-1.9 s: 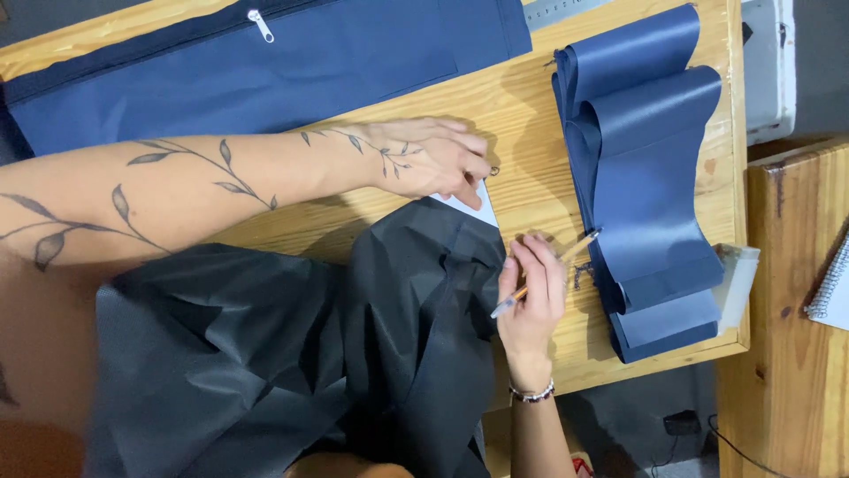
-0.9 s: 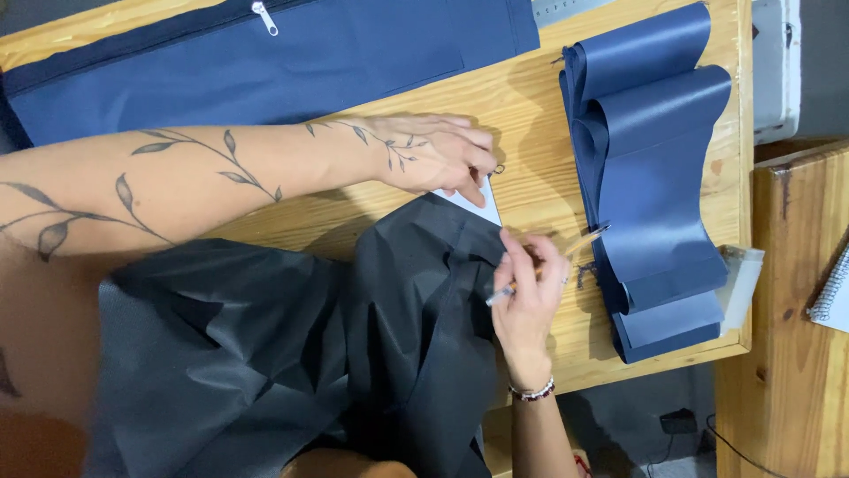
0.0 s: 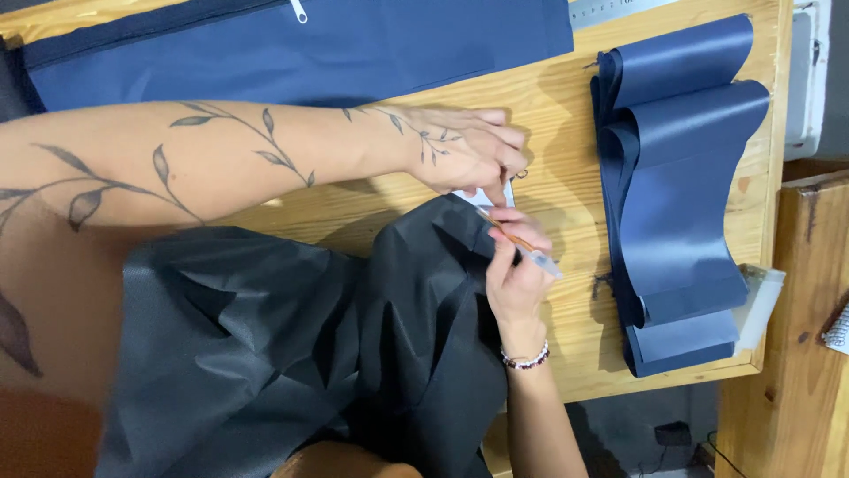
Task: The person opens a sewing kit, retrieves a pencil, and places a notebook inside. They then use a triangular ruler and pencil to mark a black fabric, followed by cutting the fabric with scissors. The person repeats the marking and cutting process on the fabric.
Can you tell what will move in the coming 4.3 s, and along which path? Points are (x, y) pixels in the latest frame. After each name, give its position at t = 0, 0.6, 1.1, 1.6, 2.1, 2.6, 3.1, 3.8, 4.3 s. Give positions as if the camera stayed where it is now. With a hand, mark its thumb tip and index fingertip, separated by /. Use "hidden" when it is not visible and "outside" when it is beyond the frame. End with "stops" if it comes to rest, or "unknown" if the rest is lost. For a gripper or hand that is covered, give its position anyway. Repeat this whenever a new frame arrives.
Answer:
large black fabric: (325, 345) (325, 344) (324, 340) (324, 341) (323, 342) (325, 346) (325, 346) (320, 358) (329, 379)
orange and clear pencil: (519, 243) (501, 240) (510, 246) (504, 238) (538, 262) (550, 261) (629, 292) (573, 226) hidden
white triangular template: (491, 198) (493, 194) (496, 195) (495, 194) (497, 206) (500, 206) (502, 208) (501, 191) (590, 192)
left hand: (470, 197)/(495, 206) (477, 205)/(481, 205) (472, 201)/(489, 208) (475, 201)/(483, 205) (481, 203)/(483, 201) (491, 198)/(489, 204) (490, 194)/(491, 202) (457, 236)/(467, 202) (477, 256)/(510, 220)
right hand: (493, 226)/(502, 228) (470, 217)/(481, 222) (479, 226)/(489, 231) (468, 219)/(481, 221) (510, 242)/(514, 248) (513, 238)/(518, 243) (599, 262)/(604, 267) (543, 234)/(566, 216) (592, 215)/(598, 207)

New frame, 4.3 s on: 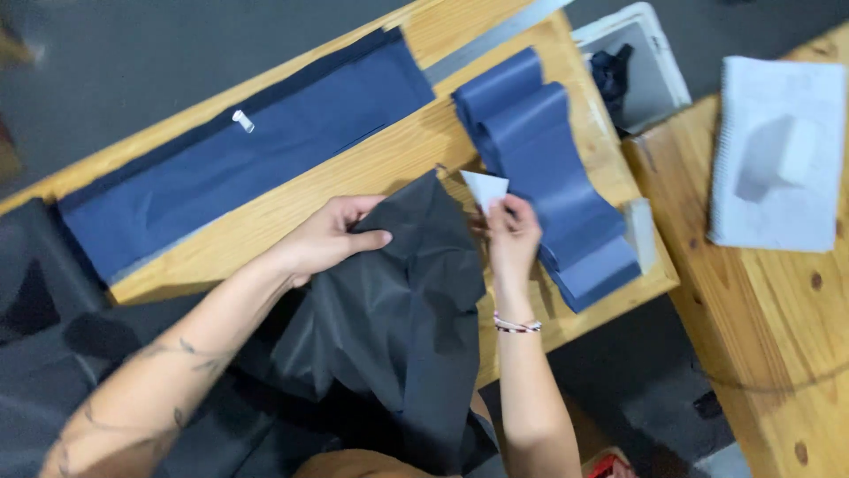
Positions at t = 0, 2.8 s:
large black fabric: (318, 352) (470, 350)
white triangular template: (487, 189) (468, 204)
left hand: (397, 240)/(414, 212) (489, 303)/(520, 284)
right hand: (493, 203)/(496, 197) (671, 474)/(675, 473)

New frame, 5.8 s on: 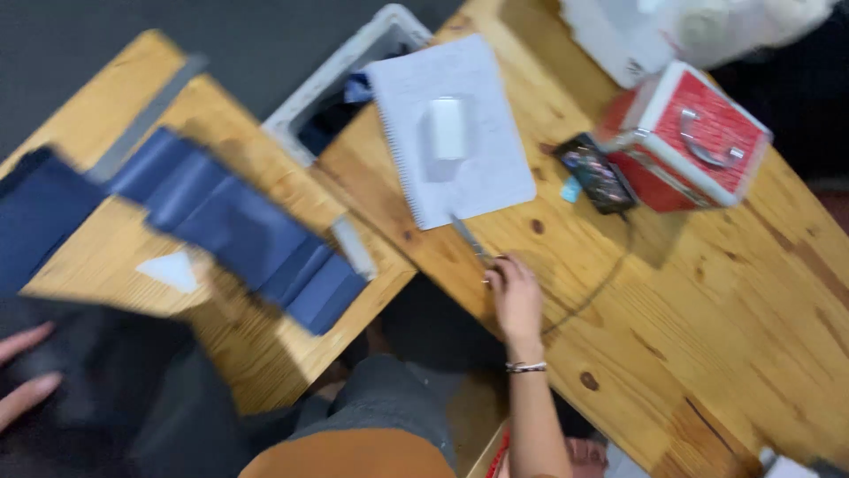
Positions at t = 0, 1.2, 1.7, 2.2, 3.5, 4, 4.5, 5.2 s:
large black fabric: (113, 392) outside outside outside outside outside outside outside
metal scissors: (478, 248) outside outside outside outside outside outside outside
small black triangular fabric scrap: hidden hidden hidden hidden hidden hidden outside (32, 312)
left hand: (55, 380)/(52, 328) outside outside outside outside outside outside outside
right hand: (489, 272)/(493, 265) (196, 281)/(141, 255) (140, 261)/(73, 226) (149, 272)/(72, 228) (24, 343)/(15, 260) (115, 313)/(27, 253) (104, 325)/(21, 264) (69, 312)/(80, 266)

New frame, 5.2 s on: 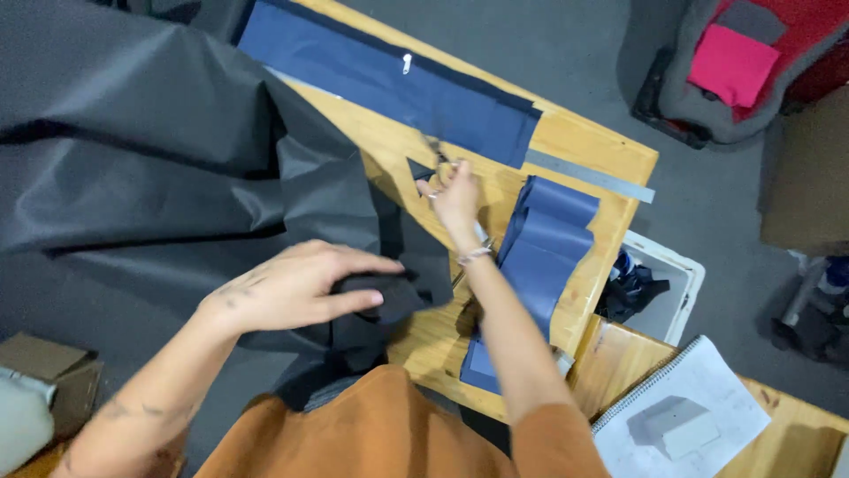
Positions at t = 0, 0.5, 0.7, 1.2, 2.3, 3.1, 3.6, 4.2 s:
large black fabric: (186, 186) (227, 210) (242, 217) (265, 184) (267, 244) (255, 288) (274, 225) (294, 198)
metal scissors: (439, 155) (585, 194) (702, 276) (630, 406) (621, 426) stops
small black triangular fabric scrap: (421, 170) (582, 211) hidden hidden hidden hidden hidden hidden
left hand: (377, 294)/(400, 268) (333, 354)/(316, 282) (352, 351)/(312, 348) (430, 201)/(418, 211) (351, 433)/(358, 424) (344, 439)/(345, 414) (415, 381)/(430, 355) (314, 269)/(307, 262)
right hand: (415, 180)/(451, 172) (567, 214)/(576, 218) (669, 278)/(693, 299) (596, 414)/(607, 447) (372, 437)/(377, 443) (374, 447)/(368, 447) (379, 441)/(373, 447) (428, 393)/(424, 392)

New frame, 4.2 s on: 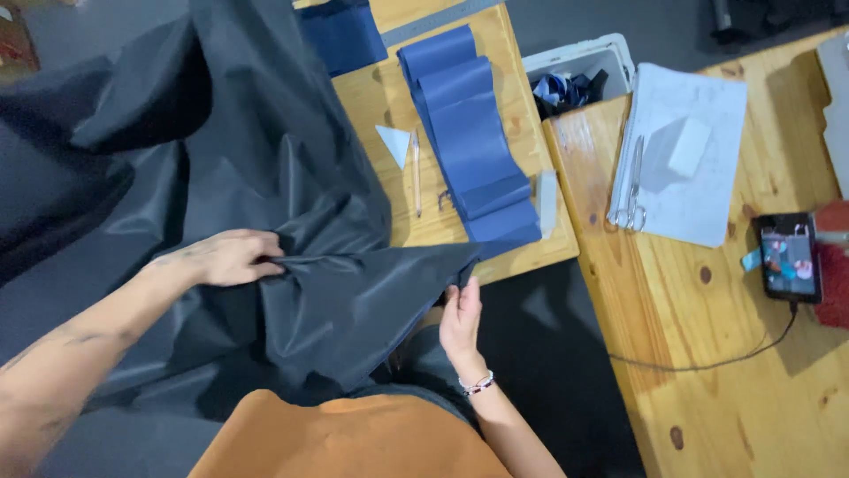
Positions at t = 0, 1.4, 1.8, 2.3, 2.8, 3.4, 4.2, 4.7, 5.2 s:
large black fabric: (212, 219) (170, 176) (172, 169) (166, 166) (159, 173) (193, 166) (173, 140) (163, 156) (187, 158)
white triangular template: (395, 143) (395, 143) (395, 143) (395, 143) (395, 143) (395, 143) (395, 143) (388, 145) (399, 235)
left hand: (284, 267)/(277, 268) (323, 212)/(320, 217) (325, 211)/(323, 222) (304, 216)/(301, 232) (318, 209)/(310, 215) (329, 212)/(324, 215) (369, 290)/(402, 259) (373, 282)/(401, 247) (384, 258)/(385, 250)
right hand: (456, 287)/(453, 289) (379, 309)/(387, 303) (390, 295)/(391, 299) (389, 296)/(403, 298) (393, 303)/(383, 327) (392, 292)/(392, 304) (405, 253)/(416, 261) (391, 159)/(385, 149) (406, 252)/(400, 238)

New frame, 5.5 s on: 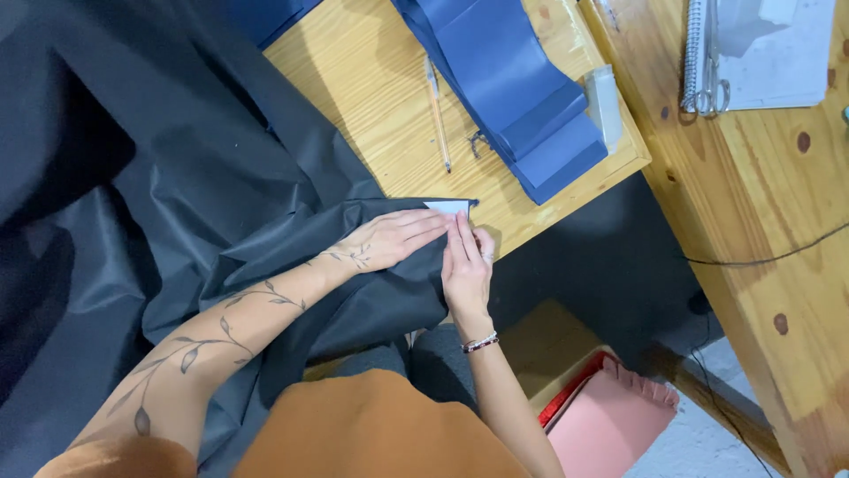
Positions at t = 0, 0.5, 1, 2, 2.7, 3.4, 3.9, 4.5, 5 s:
orange and clear pencil: (438, 114) (438, 114) (438, 114) (438, 114) (438, 114) (438, 114) (478, 81) (471, 255) (462, 248)
left hand: (433, 237)/(438, 228) (426, 245)/(450, 228) (425, 244)/(451, 227) (428, 244)/(452, 224) (462, 208)/(462, 206) (451, 222)/(449, 212) (432, 192)/(458, 215) (444, 218)/(450, 196) (444, 211)/(454, 198)
right hand: (452, 240)/(449, 220) (466, 229)/(464, 208) (468, 229)/(465, 204) (468, 233)/(463, 203) (467, 236)/(469, 209) (467, 144)/(457, 138) (471, 93)/(470, 87) (452, 248)/(458, 241) (442, 240)/(445, 234)

